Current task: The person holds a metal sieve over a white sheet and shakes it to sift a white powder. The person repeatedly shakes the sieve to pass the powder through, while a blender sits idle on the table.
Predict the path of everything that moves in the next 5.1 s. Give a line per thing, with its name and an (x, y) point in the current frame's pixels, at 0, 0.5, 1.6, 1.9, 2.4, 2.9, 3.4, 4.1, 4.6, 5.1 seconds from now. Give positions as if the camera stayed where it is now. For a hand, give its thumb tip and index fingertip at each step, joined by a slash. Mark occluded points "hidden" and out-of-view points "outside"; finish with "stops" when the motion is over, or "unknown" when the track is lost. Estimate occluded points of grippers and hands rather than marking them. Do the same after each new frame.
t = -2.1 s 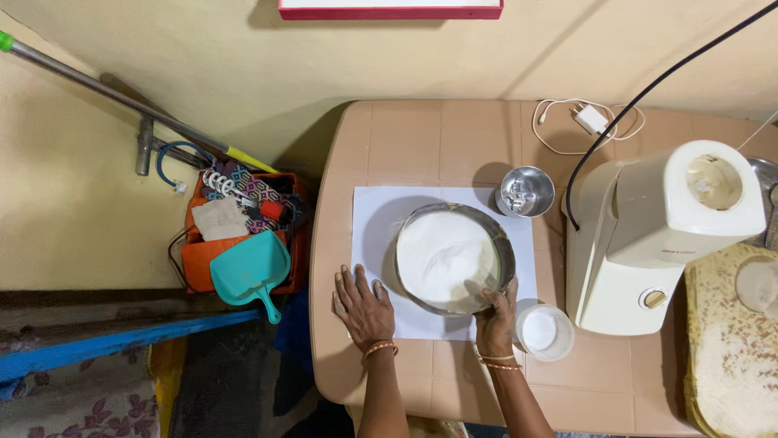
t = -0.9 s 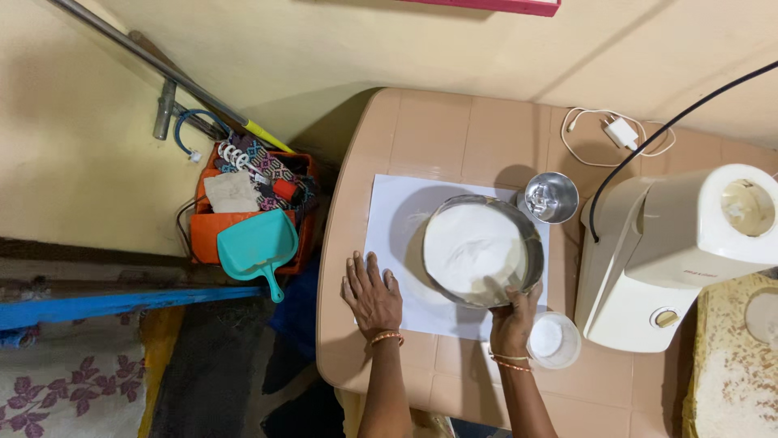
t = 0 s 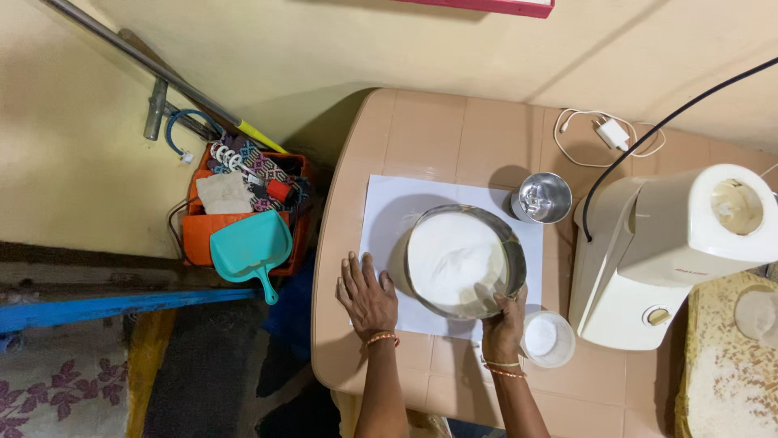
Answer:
round metal sieve with white powder: (464, 262) (475, 271) (471, 258) (493, 260) (488, 252) (472, 258) (474, 270) (477, 255) (472, 264) (472, 273)
right hand: (502, 298)/(513, 271) (513, 295)/(520, 270) (500, 299)/(515, 274) (528, 292)/(536, 274) (512, 292)/(527, 272) (502, 292)/(519, 269) (517, 296)/(525, 275) (499, 297)/(520, 276) (510, 295)/(526, 277) (515, 293)/(530, 269)

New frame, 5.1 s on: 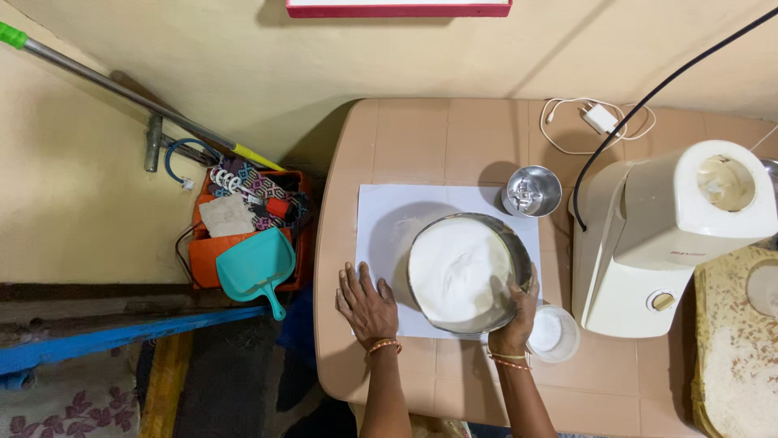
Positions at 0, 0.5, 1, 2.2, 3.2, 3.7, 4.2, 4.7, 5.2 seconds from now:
round metal sieve with white powder: (469, 273) (484, 262) (480, 255) (485, 262) (471, 275) (479, 270) (465, 262) (467, 269) (479, 264)

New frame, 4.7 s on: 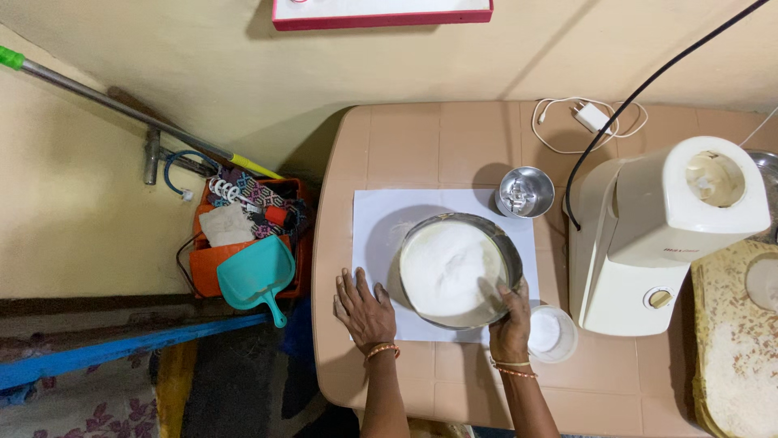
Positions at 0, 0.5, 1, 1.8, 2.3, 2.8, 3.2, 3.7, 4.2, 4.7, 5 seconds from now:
right hand: (501, 293)/(509, 271) (516, 288)/(518, 270) (499, 299)/(510, 275) (510, 291)/(517, 269) (500, 293)/(515, 269) (509, 295)/(515, 275) (501, 296)/(515, 276) (487, 301)/(504, 274) (497, 298)/(507, 273) (504, 300)/(513, 275) (483, 305)/(499, 280)

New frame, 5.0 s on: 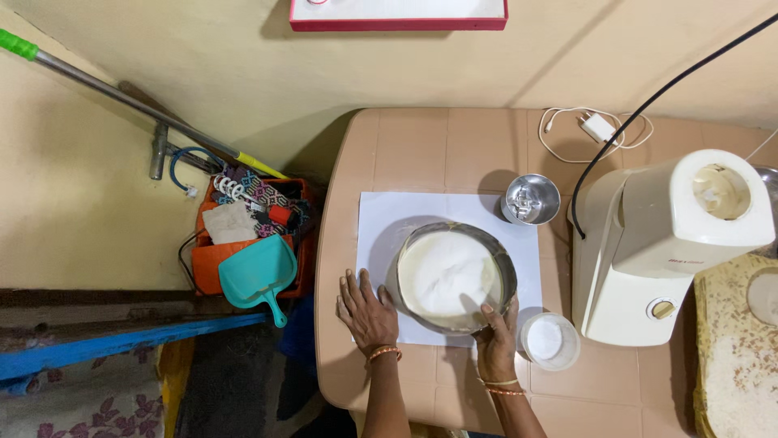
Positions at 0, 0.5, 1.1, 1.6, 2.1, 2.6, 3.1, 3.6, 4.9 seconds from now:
round metal sieve with white powder: (456, 277) (451, 286) (474, 288) (473, 281) (476, 266) (455, 271) (453, 277) (465, 282) (480, 284)
right hand: (487, 311)/(503, 286) (492, 315)/(501, 287) (523, 301)/(515, 285) (524, 298)/(524, 281) (507, 303)/(522, 282) (485, 307)/(504, 279) (490, 307)/(504, 281) (510, 304)/(519, 281) (527, 298)/(528, 281)

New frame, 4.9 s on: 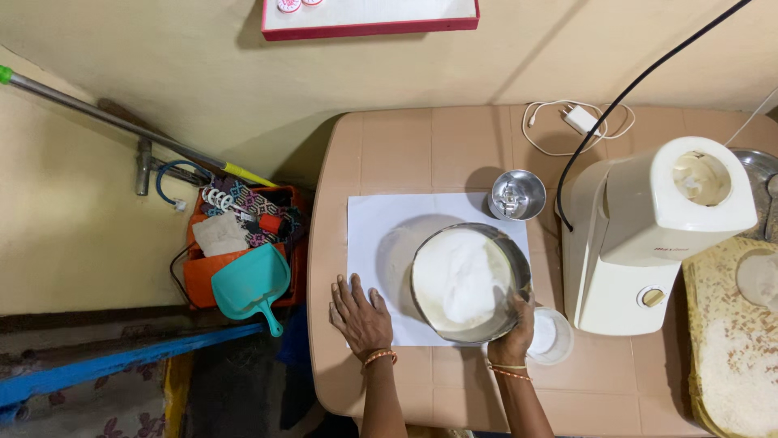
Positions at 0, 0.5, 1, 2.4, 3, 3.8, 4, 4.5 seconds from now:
round metal sieve with white powder: (472, 282) (477, 271) (467, 268) (454, 276) (454, 292) (450, 280) (466, 285) (474, 274)
right hand: (518, 294)/(519, 276) (523, 291)/(526, 274) (503, 298)/(513, 277) (489, 312)/(503, 287) (505, 307)/(505, 283) (488, 311)/(500, 283) (514, 298)/(514, 276) (513, 304)/(520, 284)

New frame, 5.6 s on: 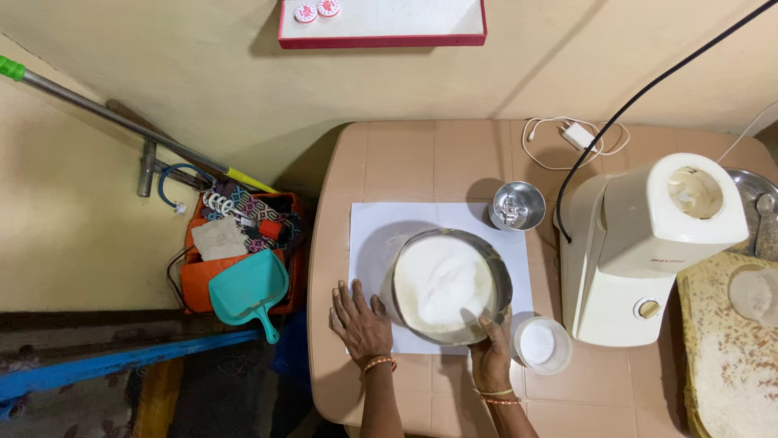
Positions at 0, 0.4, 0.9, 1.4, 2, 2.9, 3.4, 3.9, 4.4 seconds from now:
round metal sieve with white powder: (452, 287) (456, 284) (458, 294) (464, 296) (472, 281) (465, 278) (456, 281) (454, 296) (464, 296)
right hand: (486, 321)/(496, 297) (491, 323)/(502, 301) (501, 321)/(506, 297) (511, 313)/(509, 292) (514, 307)/(519, 286) (496, 314)/(514, 290) (491, 314)/(506, 287) (498, 316)/(503, 296) (506, 312)/(517, 288)

